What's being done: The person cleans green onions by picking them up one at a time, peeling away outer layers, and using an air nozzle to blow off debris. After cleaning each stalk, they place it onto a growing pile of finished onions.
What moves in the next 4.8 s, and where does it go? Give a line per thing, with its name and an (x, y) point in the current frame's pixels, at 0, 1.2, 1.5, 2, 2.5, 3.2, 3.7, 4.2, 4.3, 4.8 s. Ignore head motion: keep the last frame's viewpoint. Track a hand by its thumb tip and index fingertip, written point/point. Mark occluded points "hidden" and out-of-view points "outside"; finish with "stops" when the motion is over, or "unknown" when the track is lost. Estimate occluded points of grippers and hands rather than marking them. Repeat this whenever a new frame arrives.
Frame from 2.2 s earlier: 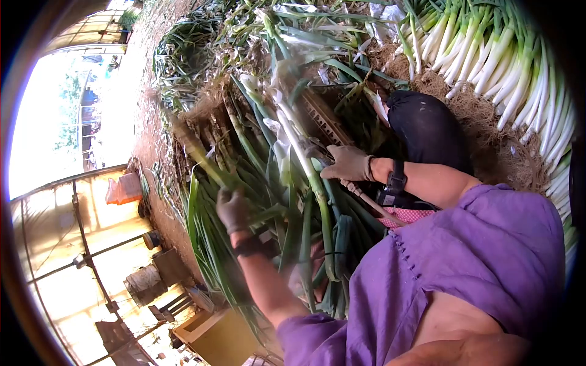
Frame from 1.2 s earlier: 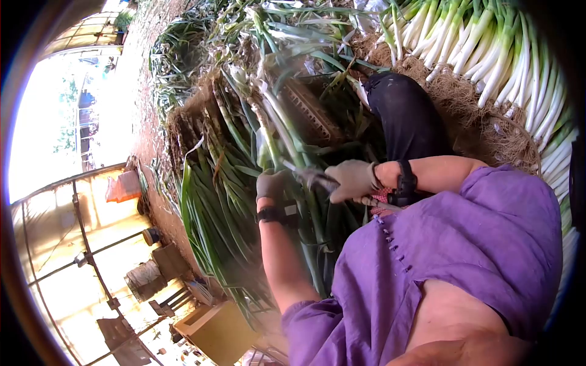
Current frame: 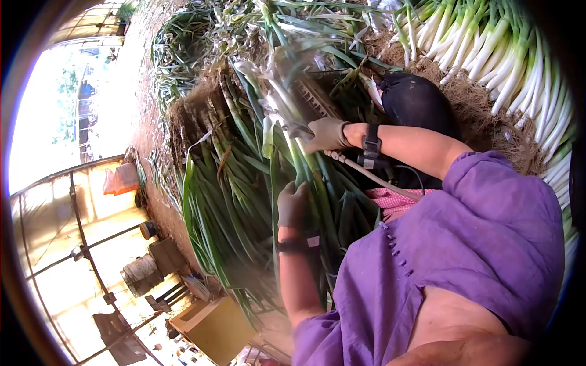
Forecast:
air nozzle with hose: (300, 132) (320, 149) (330, 185) (311, 173) (303, 145) (318, 191) (330, 189) (325, 154) (314, 142) (295, 143)
green onion: hidden (215, 141) (279, 152) (273, 153) (271, 155) (270, 156) stops
left hand: (305, 182)/(306, 182) (230, 159)/(223, 159) (282, 173)/(277, 176) (269, 170)/(271, 176) (262, 167)/(271, 177) (255, 167)/(267, 180) (252, 166)/(266, 184) (258, 177)/(275, 182) (261, 181)/(277, 184) (262, 181)/(279, 189)
right hand: (311, 149)/(320, 144) (332, 171)/(339, 169) (350, 203)/(351, 188) (327, 186)/(334, 180) (315, 169)/(321, 161) (340, 206)/(341, 193) (353, 213)/(353, 197) (339, 179)/(345, 166) (329, 165)/(338, 156) (305, 161)/(315, 156)

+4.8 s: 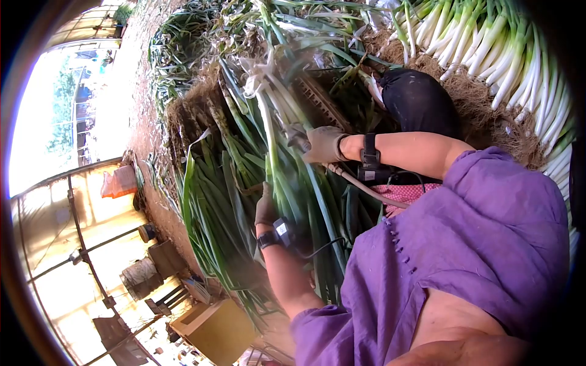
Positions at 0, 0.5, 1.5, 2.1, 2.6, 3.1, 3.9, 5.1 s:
air nozzle with hose: (298, 138) (284, 111) (270, 105) (313, 109) (325, 110) (330, 157) (289, 139) (278, 122)
green onion: hidden hidden (233, 145) (240, 146) (83, 297) (240, 149) (270, 151) (266, 149)
left hand: (263, 179)/(281, 186) (268, 177)/(287, 183) (265, 168)/(263, 174) (252, 156)/(245, 160) (99, 295)/(95, 289) (247, 163)/(243, 165) (273, 168)/(275, 165) (267, 176)/(273, 171)
right hand: (308, 156)/(318, 151) (294, 126)/(301, 115) (284, 123)/(295, 118) (323, 128)/(331, 119) (335, 132)/(343, 125) (350, 180)/(353, 168) (299, 156)/(308, 154) (290, 140)/(301, 139)

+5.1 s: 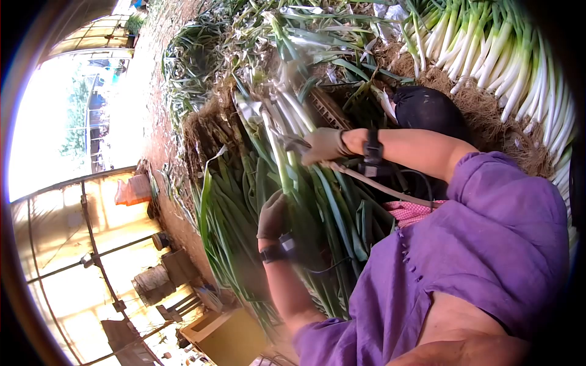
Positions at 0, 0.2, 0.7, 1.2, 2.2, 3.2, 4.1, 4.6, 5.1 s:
air nozzle with hose: (295, 144) (278, 128) (314, 105) hidden hidden hidden hidden hidden hidden
bunch of green onions: hidden hidden hidden (289, 164) (258, 215) (285, 254) (122, 300) (228, 237) hidden
left hand: (284, 195)/(290, 190) (285, 195)/(291, 190) (292, 181)/(290, 182) (293, 174)/(294, 170) (257, 222)/(267, 217) (290, 263)/(296, 253) (91, 295)/(96, 275) (257, 228)/(256, 222) (524, 146)/(518, 108)
right hand: (306, 161)/(317, 160) (284, 146)/(299, 147) (313, 122)/(327, 114) (297, 166)/(298, 163) (269, 210)/(275, 200) (300, 25)/(297, 24) (117, 117)/(109, 84) (255, 251)/(206, 259) unknown

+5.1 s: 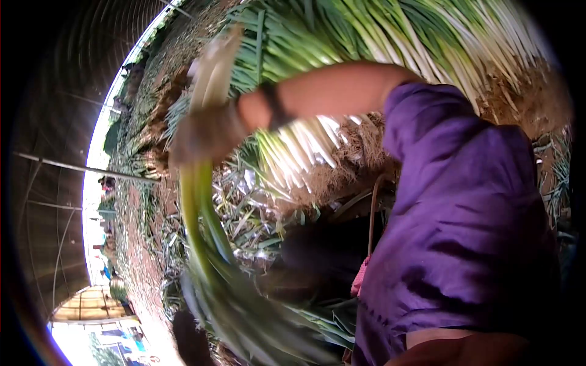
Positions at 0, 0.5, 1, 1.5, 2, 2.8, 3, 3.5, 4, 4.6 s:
bunch of green onions: (197, 169) (365, 30) (354, 42) hidden hidden hidden hidden hidden hidden hidden
bunch of green onions: hidden hidden hidden (300, 328) (305, 336) (310, 317) (299, 321) outside outside outside
left hand: (244, 284)/(235, 270) (285, 247)/(279, 241) (318, 289)/(314, 289) (312, 324)/(315, 323) (310, 338)/(315, 341) (315, 318)/(317, 316) (308, 324)/(302, 322) outside outside outside
right hand: (200, 169)/(190, 161) (352, 35)/(358, 19) (339, 38)/(342, 24) (275, 294)/(274, 287) (285, 316)/(288, 313) (311, 319)/(314, 310) (304, 325)/(306, 317) (299, 305)/(302, 302) (295, 320)/(305, 319) (269, 330)/(267, 332)

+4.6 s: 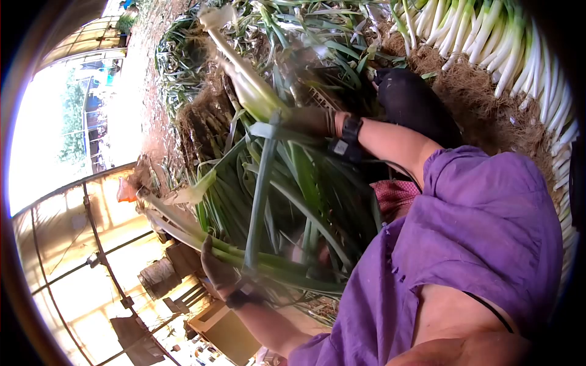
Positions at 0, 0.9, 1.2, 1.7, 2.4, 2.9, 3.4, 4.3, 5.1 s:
bunch of green onions: (218, 249) (202, 251) (191, 236) (208, 132) (292, 121) (297, 149) (318, 156) (348, 99) (318, 115)
left hand: (206, 238)/(216, 233) (177, 227)/(191, 223) (173, 216)/(186, 209) (187, 156)/(212, 138) (278, 145)/(263, 117) (309, 160)/(318, 147) (336, 169)/(345, 151) (367, 104)/(354, 103) (337, 117)/(330, 114)
right hand: (283, 134)/(275, 133) (260, 56)/(263, 53) (284, 11)/(293, 2) (233, 115)/(239, 109) (296, 34)/(265, 88) (251, 85)/(243, 112) (273, 82)/outside outside unknown

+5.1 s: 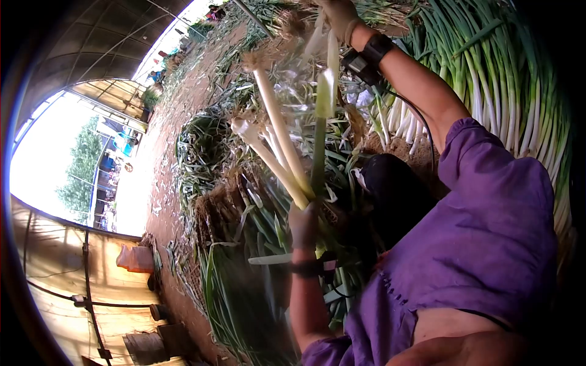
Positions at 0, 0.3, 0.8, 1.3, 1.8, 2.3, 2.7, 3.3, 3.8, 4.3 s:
bunch of green onions: (305, 199) (326, 191) (323, 193) (222, 184) (142, 200) (142, 219) (149, 204) (302, 150) (451, 100) hidden
left hand: (316, 199)/(313, 199) (338, 191)/(327, 195) (335, 196)/(324, 198) (234, 177)/(244, 178) (135, 178)/(137, 170) (124, 203)/(134, 197) (127, 184)/(127, 187) (310, 161)/(304, 158) (447, 141)/(443, 127) (408, 92)/(396, 80)
right hand: outside/(310, 4) (277, 126)/(291, 107) (278, 120)/(281, 111) (308, 107)/(296, 90) (275, 186)/(259, 178) (354, 217)/(342, 205) (285, 216)/(283, 206) (303, 148)/(273, 140) (451, 97)/(449, 82) unknown

